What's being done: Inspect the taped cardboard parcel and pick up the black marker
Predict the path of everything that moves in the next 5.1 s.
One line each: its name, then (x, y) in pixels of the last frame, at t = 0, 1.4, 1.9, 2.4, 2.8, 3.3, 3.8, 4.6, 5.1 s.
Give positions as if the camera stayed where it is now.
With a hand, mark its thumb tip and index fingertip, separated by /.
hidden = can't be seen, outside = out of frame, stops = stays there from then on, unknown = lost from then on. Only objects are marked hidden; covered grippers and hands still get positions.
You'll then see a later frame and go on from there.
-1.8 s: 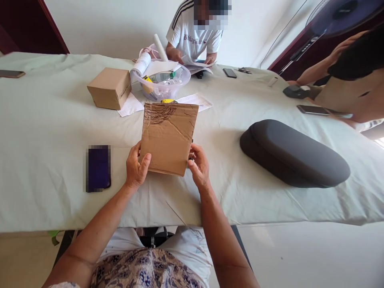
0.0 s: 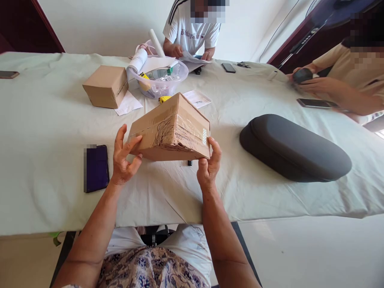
taped cardboard parcel with scribbled corner: (170, 130) (159, 133) (150, 133) (158, 138) (160, 138) (159, 128) (151, 126) (154, 127) (152, 129)
left hand: (142, 155)/(140, 139) (160, 159)/(123, 132) (135, 143)/(118, 127) (131, 146)/(123, 129) (134, 150)/(123, 129) (151, 156)/(134, 129) (146, 156)/(138, 133) (135, 148)/(147, 143) (127, 142)/(147, 139)
right hand: (203, 159)/(208, 138) (176, 150)/(186, 144) (174, 153)/(179, 154) (189, 152)/(199, 135) (199, 155)/(196, 141) (197, 147)/(189, 144) (195, 151)/(185, 145) (198, 148)/(186, 150) (162, 165)/(163, 148)

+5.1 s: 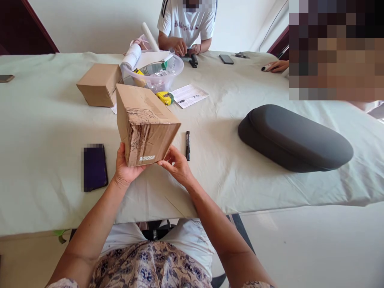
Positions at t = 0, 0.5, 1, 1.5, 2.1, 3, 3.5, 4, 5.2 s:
taped cardboard parcel with scribbled corner: (147, 126) (150, 128) (153, 129) (156, 129) (154, 128) (163, 126) (160, 131) (157, 137) (159, 136)
right hand: (158, 162)/(159, 144) (174, 159)/(171, 138) (167, 166)/(174, 139) (173, 163)/(171, 142) (164, 161)/(162, 143) (187, 140)/(198, 132) (196, 140)/(193, 145) (190, 144)/(189, 137) (163, 155)/(189, 135)

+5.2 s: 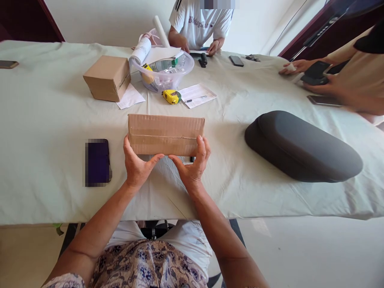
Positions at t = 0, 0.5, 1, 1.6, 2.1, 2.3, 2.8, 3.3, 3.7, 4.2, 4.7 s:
taped cardboard parcel with scribbled corner: (166, 135) (170, 134) (164, 135) (161, 127) (164, 127) (164, 133) (163, 135) (162, 135) (160, 133) (167, 131) (170, 133)
left hand: (164, 156)/(127, 133) (134, 143)/(132, 135) (130, 137)/(130, 133) (136, 147)/(134, 139) (141, 143)/(133, 134) (151, 146)/(135, 133) (159, 150)/(137, 134) (134, 142)/(134, 135) (126, 138)/(126, 135) (139, 143)/(130, 127) (157, 152)/(129, 128)
right hand: (168, 155)/(198, 136) (204, 148)/(211, 135) (194, 145)/(194, 138) (184, 150)/(182, 145) (191, 146)/(195, 138) (182, 149)/(194, 138) (173, 151)/(190, 142) (195, 145)/(195, 142) (192, 148)/(193, 138) (190, 148)/(201, 131) (167, 155)/(204, 133)

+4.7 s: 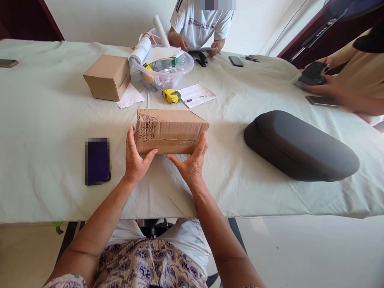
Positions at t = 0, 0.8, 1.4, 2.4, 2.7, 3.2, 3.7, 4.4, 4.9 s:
taped cardboard parcel with scribbled corner: (170, 132) (162, 128) (162, 127) (145, 119) (161, 118) stops
black marker: (192, 157) (192, 157) (192, 157) (192, 157) (192, 157) (192, 157) (192, 157) (189, 144) (198, 140)
left hand: (158, 151)/(129, 127) (149, 149)/(118, 124) (143, 144)/(125, 124) (146, 146)/(128, 122) (177, 144)/(151, 120) (174, 132)/(150, 115) (177, 135)/(150, 114) (159, 152)/(130, 126) (159, 151)/(144, 134)
right hand: (167, 154)/(204, 132) (193, 147)/(199, 133) (189, 147)/(205, 128) (173, 152)/(173, 156) (174, 156)/(174, 161) (172, 156)/(174, 161) (171, 157)/(172, 160) (191, 146)/(191, 142) (199, 145)/(190, 138)

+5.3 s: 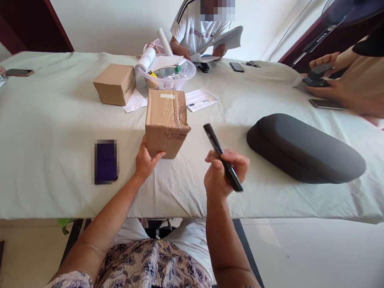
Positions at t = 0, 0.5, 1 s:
black marker: (223, 158) (205, 153) (215, 136)
right hand: (214, 160)/(219, 156) (197, 150)/(196, 149) (207, 139)/(209, 134)

